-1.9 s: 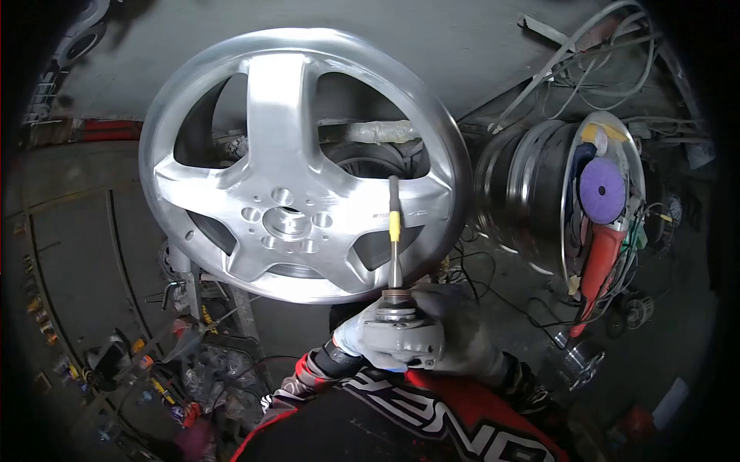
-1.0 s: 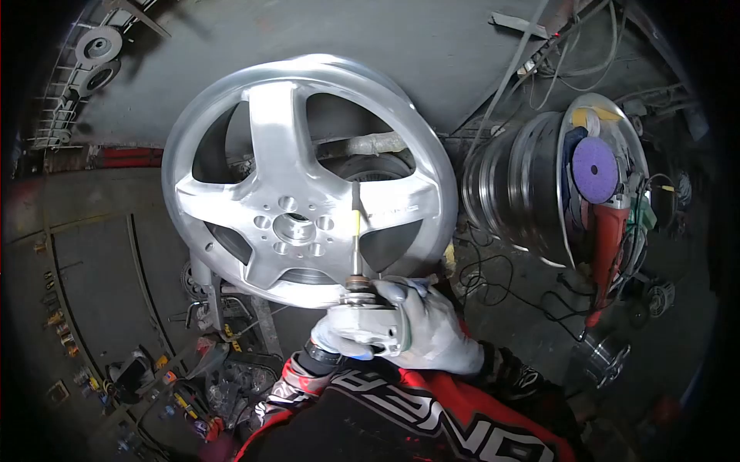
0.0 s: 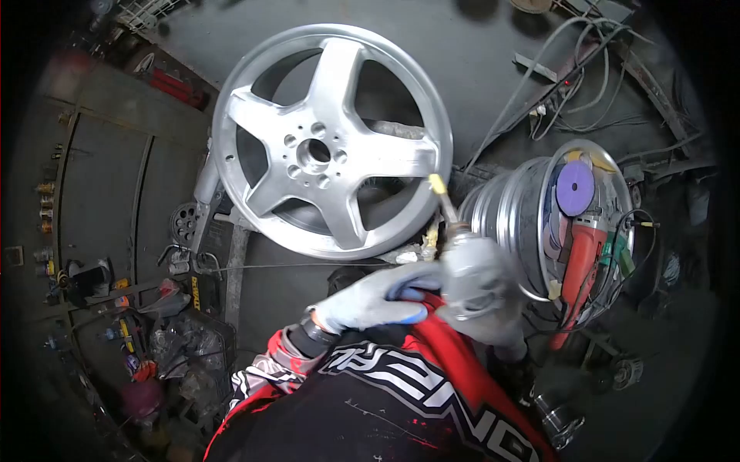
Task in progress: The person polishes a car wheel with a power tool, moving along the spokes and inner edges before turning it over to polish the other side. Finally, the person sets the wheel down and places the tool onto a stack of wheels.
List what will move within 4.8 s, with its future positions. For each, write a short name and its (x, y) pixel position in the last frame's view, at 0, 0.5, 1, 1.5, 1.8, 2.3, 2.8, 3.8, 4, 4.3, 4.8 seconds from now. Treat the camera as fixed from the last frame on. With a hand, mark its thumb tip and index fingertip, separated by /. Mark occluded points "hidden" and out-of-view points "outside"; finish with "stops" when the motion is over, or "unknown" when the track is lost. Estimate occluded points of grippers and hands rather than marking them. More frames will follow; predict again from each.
silver five-spoke alloy wheel: (324, 146) (343, 144) (354, 146) (357, 144) (352, 145) (351, 146) (328, 145) stops
green angle grinder with polishing shaft: (480, 295) (439, 373) (394, 428) (405, 439) (422, 418) (436, 342) (430, 246) (455, 233) (447, 221) stops
left hand: (420, 310)/(440, 267) (240, 75)/(230, 58) (253, 70)/(252, 63) (232, 152)/(235, 144) (241, 191)/(247, 194) (231, 144)/(221, 138) (293, 175)/(287, 153) (472, 187)/(483, 191) (463, 168)/(477, 177) (465, 168)/(479, 173) (466, 168)/(477, 179)
right hand: (445, 314)/(474, 257) (408, 373)/(453, 346) (404, 439)/(442, 411) outside/(449, 416) (448, 449)/(463, 395) (480, 365)/(471, 294) (445, 225)/(478, 203) (466, 221)/(496, 203) (460, 203)/(487, 186) (464, 201)/(484, 188) (467, 203)/(487, 190)

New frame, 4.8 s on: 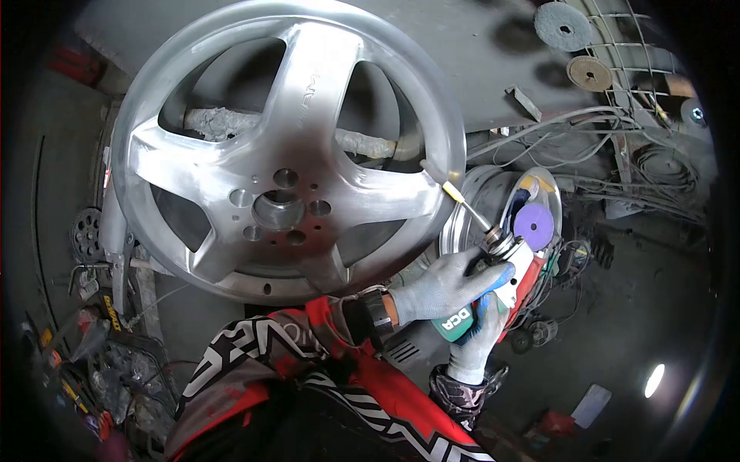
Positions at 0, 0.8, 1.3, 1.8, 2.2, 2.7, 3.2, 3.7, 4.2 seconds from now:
green angle grinder with polishing shaft: (466, 311) (466, 310) (464, 316) (460, 317) (466, 321) (466, 325) (461, 325) (463, 326) (455, 329)
left hand: (500, 273)/(493, 265) (495, 273)/(500, 259) (490, 278)/(497, 262) (485, 277)/(486, 266) (502, 280)/(495, 272) (501, 286)/(493, 279) (497, 284)/(494, 278) (497, 288)/(494, 281) (487, 291)/(486, 280)
right hand: (483, 291)/(493, 267) (482, 290)/(487, 266) (483, 293)/(484, 273) (483, 291)/(469, 277) (497, 302)/(487, 282) (492, 302)/(477, 294) (489, 304)/(476, 289) (494, 307)/(479, 294) (482, 308)/(470, 289)

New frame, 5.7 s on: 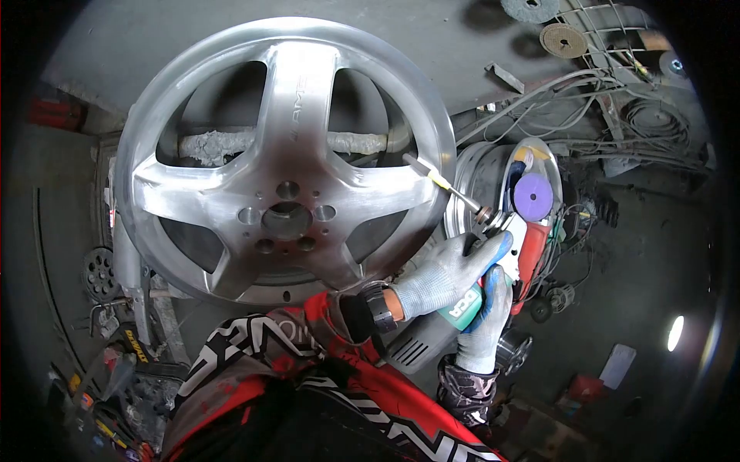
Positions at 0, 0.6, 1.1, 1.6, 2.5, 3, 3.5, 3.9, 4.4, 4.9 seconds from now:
green angle grinder with polishing shaft: (468, 299) (463, 308) (466, 306) (469, 307) (470, 308) (467, 324) (480, 375) (451, 355) (467, 325) (494, 304)
left hand: (495, 249)/(488, 248) (490, 266)/(483, 249) (479, 275)/(505, 243) (479, 277)/(502, 246) (490, 271)/(507, 248) (493, 286)/(505, 260) (444, 401)/(469, 358) (412, 395)/(418, 344) (448, 360)/(443, 332) (477, 334)/(475, 307)
right hand: (495, 268)/(491, 249) (491, 280)/(486, 258) (503, 272)/(495, 255) (504, 276)/(487, 261) (508, 273)/(490, 260) (499, 300)/(495, 275) (520, 385)/(505, 341) (492, 358)/(479, 328) (447, 392)/(453, 380) (449, 407)/(449, 400)

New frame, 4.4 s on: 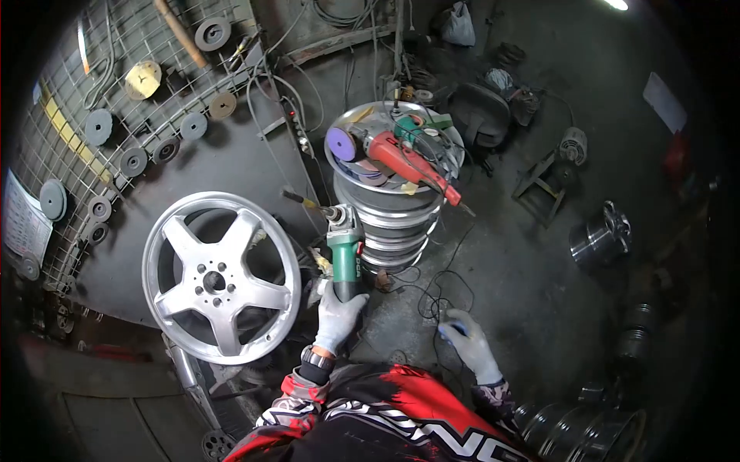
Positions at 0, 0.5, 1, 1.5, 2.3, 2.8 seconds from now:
green angle grinder with polishing shaft: (345, 256) (375, 223) (376, 190) (378, 179) (416, 173) (418, 155)
left hand: (365, 293)/(341, 278) (397, 255)/(372, 241) (399, 215)/(373, 202) (406, 201)/(376, 192) (451, 191)/(412, 185) (454, 180)/(413, 167)
right hand: (442, 327)/(446, 312) (502, 343)/(503, 337) (505, 292)/(505, 287) (501, 246)/(499, 246) (523, 201)/(516, 197) (472, 151)/(465, 149)

